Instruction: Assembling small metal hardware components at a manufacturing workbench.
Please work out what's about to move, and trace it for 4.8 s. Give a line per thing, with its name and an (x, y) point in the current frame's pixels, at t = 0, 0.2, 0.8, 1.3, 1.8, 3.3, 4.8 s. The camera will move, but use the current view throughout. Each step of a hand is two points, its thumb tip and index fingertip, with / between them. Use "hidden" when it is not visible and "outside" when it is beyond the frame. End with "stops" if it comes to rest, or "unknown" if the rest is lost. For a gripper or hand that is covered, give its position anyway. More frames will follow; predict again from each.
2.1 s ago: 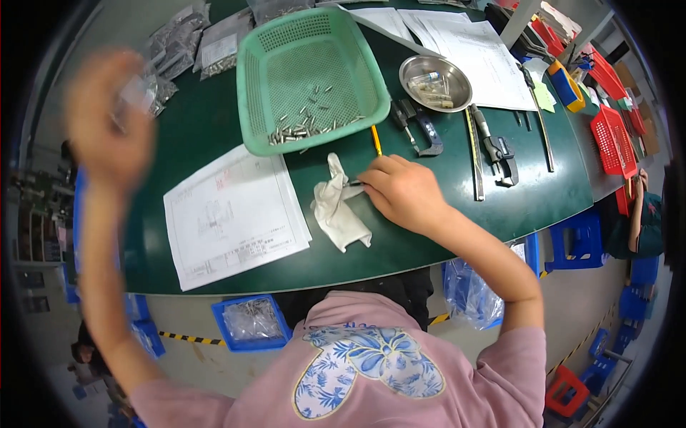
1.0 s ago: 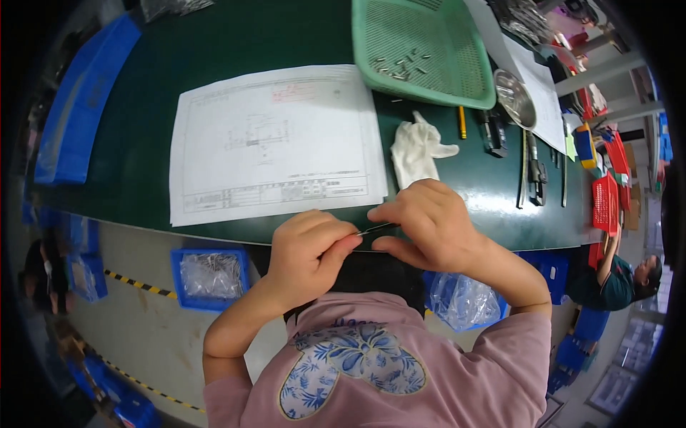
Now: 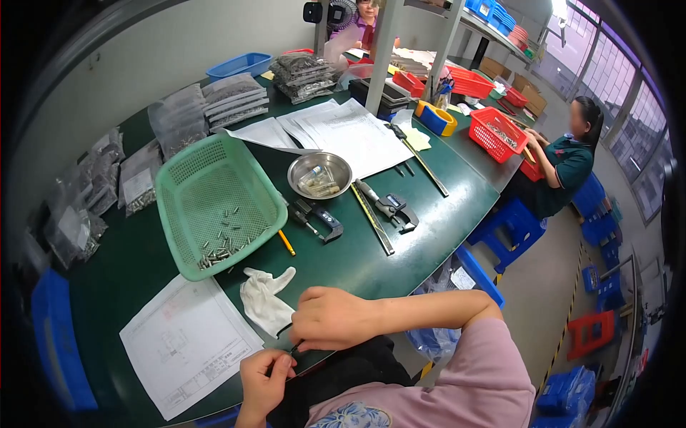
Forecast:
black-handled thread gauge: (295, 348) (293, 349) (287, 351) (283, 353) (298, 370) (276, 296) (283, 296)
small metal cylinder: hidden hidden hidden (274, 361) hidden (267, 299) (268, 307)
left hand: (289, 358)/(289, 361) (287, 357)/(291, 363) (294, 367)/(295, 371) (274, 364)/(278, 367) (280, 370)/(296, 385) (261, 303)/(261, 318) (261, 311)/(259, 319)
right hand: (302, 353)/(304, 339) (301, 350)/(302, 337) (312, 360)/(303, 354) (286, 348)/(293, 348) (303, 363)/(297, 361) (281, 302)/(279, 295) (276, 307)/(274, 300)

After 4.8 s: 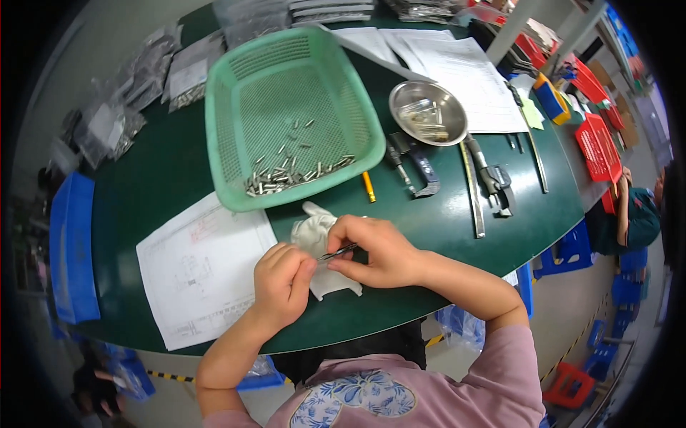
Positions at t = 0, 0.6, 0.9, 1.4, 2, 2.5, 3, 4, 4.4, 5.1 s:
black-handled thread gauge: (345, 249) (364, 249) (363, 245) hidden hidden hidden (333, 234) (355, 250) (353, 249) (360, 248)
small metal cylinder: (323, 258) (315, 262) (312, 264) (305, 267) hidden hidden hidden hidden hidden hidden
small metal cylinder: hidden hidden hidden hidden hidden hidden (299, 232) (338, 252) (333, 254) (333, 255)
white paper sheet: (368, 46) (368, 46) (368, 46) (369, 45) (472, 68) (453, 72) stops
left hand: (313, 261)/(307, 269) (330, 258)/(323, 266) (336, 258)/(323, 267) (310, 266)/(302, 270) (254, 148)/(250, 144) (291, 128)/(288, 119) (294, 237)/(294, 226) (330, 254)/(328, 248) (335, 258)/(333, 255) (336, 262)/(332, 255)
right hand: (333, 261)/(332, 250) (353, 262)/(355, 248) (350, 258)/(352, 243) (392, 69)/(398, 50) (519, 111)/(515, 93) (482, 141)/(477, 129) (343, 235)/(337, 227) (356, 254)/(355, 247) (357, 249)/(361, 245) (360, 252)/(366, 242)

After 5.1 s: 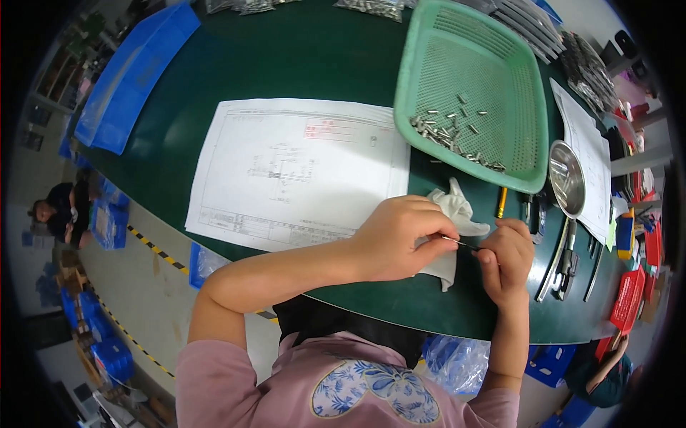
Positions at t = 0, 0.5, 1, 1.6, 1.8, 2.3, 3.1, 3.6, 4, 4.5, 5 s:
black-handled thread gauge: (471, 247) (454, 246) (452, 246) (443, 247) (445, 247) (455, 250) (444, 244) (459, 233) (470, 225) (461, 224) (472, 222)
white cloth glove: (450, 223) (450, 223) (450, 223) (450, 223) (450, 223) (450, 223) (450, 223) (450, 223) (434, 216) (443, 227) (433, 260)
small metal cylinder: (449, 239) (435, 238) (433, 238) (437, 244) (436, 244) (448, 249) (435, 242) (449, 230) (459, 221) hidden hidden
left hand: (447, 246)/(450, 238) (435, 243)/(438, 235) (434, 244)/(436, 237) (432, 246)/(435, 238) (430, 248)/(433, 239) (443, 252)/(440, 247) (428, 247)/(430, 240) (444, 256)/(442, 248) (424, 218)/(428, 190) (428, 216)/(417, 211) (437, 241)/(432, 230)
right hand: (467, 251)/(480, 246) (455, 255)/(474, 247) (452, 254)/(469, 246) (443, 256)/(457, 248) (447, 249)/(459, 244) (453, 254)/(462, 247) (446, 251)/(454, 244) (460, 253)/(465, 248) (475, 228)/(476, 226) (463, 230)/(464, 224) (458, 241)/(464, 240)

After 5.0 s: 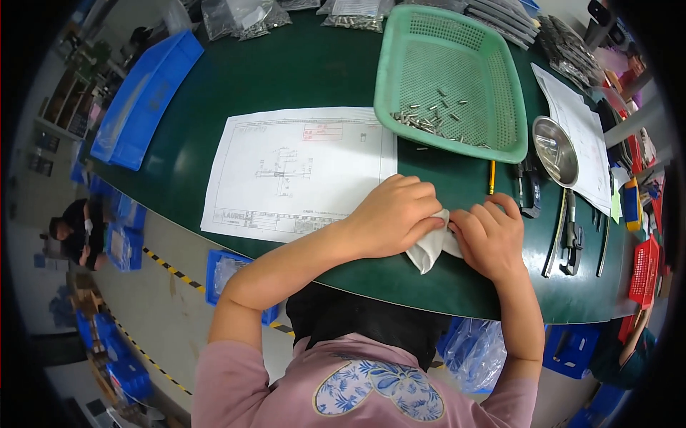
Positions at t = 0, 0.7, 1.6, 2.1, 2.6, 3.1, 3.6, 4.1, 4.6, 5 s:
black-handled thread gauge: (466, 202) (480, 198) (442, 222) (437, 218) (449, 219) (433, 216) (445, 221) (443, 221) (449, 218) (451, 223)
white cloth glove: (431, 240) (431, 205) (450, 225) stops
small metal cylinder: hidden (466, 191) (431, 217) (432, 213) (425, 211) (427, 212) (428, 213) (426, 217) (422, 209) (445, 122)
left hand: (435, 224)/(429, 213) (428, 202)/(424, 190) (432, 211)/(418, 217) (431, 206)/(416, 212) (426, 205)/(412, 212) (428, 204)/(412, 213) (428, 205)/(412, 214) (428, 210)/(412, 218) (420, 200)/(404, 213) (442, 123)/(435, 117)
right hand: (455, 222)/(460, 219) (481, 205)/(480, 208) (442, 227)/(453, 217) (437, 234)/(440, 226) (445, 217)/(449, 224) (439, 226)/(447, 214) (436, 228)/(445, 217) (435, 229)/(445, 215) (437, 223)/(450, 211) (442, 225)/(455, 217)

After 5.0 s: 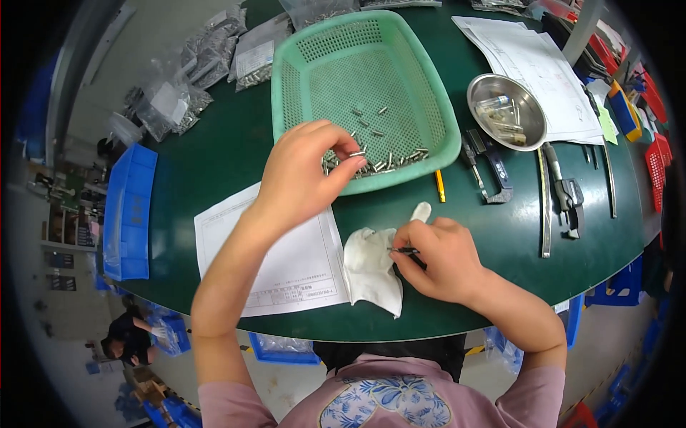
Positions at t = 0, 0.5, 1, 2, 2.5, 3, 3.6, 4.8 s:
black-handled thread gauge: (405, 250) (395, 258) (391, 241) (386, 261) (384, 267) (386, 268) (387, 261) (391, 253)
small metal cylinder: hidden hidden (355, 191) (366, 256) (366, 265) (366, 261) (364, 259) (372, 253)
left hand: (353, 158)/(344, 155) (323, 158)/(321, 150) (347, 191)/(348, 185) (356, 255)/(368, 252) (357, 262)/(368, 260) (363, 265)/(367, 255) (366, 263)/(364, 255) (371, 256)/(366, 250)
right hand: (399, 255)/(406, 244) (398, 263)/(406, 251) (411, 250)/(407, 241) (406, 259)/(405, 258) (402, 264)/(405, 262) (405, 266)/(409, 265) (399, 265)/(402, 258) (399, 259)/(404, 250)

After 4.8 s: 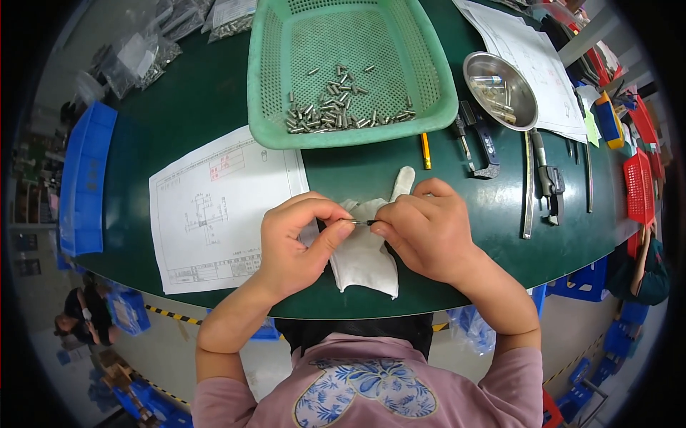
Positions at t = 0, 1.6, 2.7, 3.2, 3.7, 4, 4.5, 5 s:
black-handled thread gauge: (370, 223) (388, 228) (406, 211) hidden hidden hidden hidden hidden
white cloth glove: (363, 246) (363, 246) (359, 247) (351, 234) (346, 260) (342, 255) (342, 255) (363, 242)
small metal cylinder: (349, 221) (375, 232) (376, 215) hidden hidden hidden hidden hidden
left hand: (347, 225)/(343, 218) (369, 242)/(359, 238) (342, 219)/(336, 213) (336, 210)/(333, 205) (342, 233)/(328, 224) (342, 220)/(323, 216) (339, 230)/(326, 217) (351, 216)/(346, 210)
right hand: (377, 230)/(386, 220) (387, 243)/(386, 228) (406, 217)/(405, 208) (366, 222)/(371, 214) (342, 233)/(348, 228) (355, 232)/(369, 218) (357, 230)/(361, 225) (376, 229)/(386, 221)

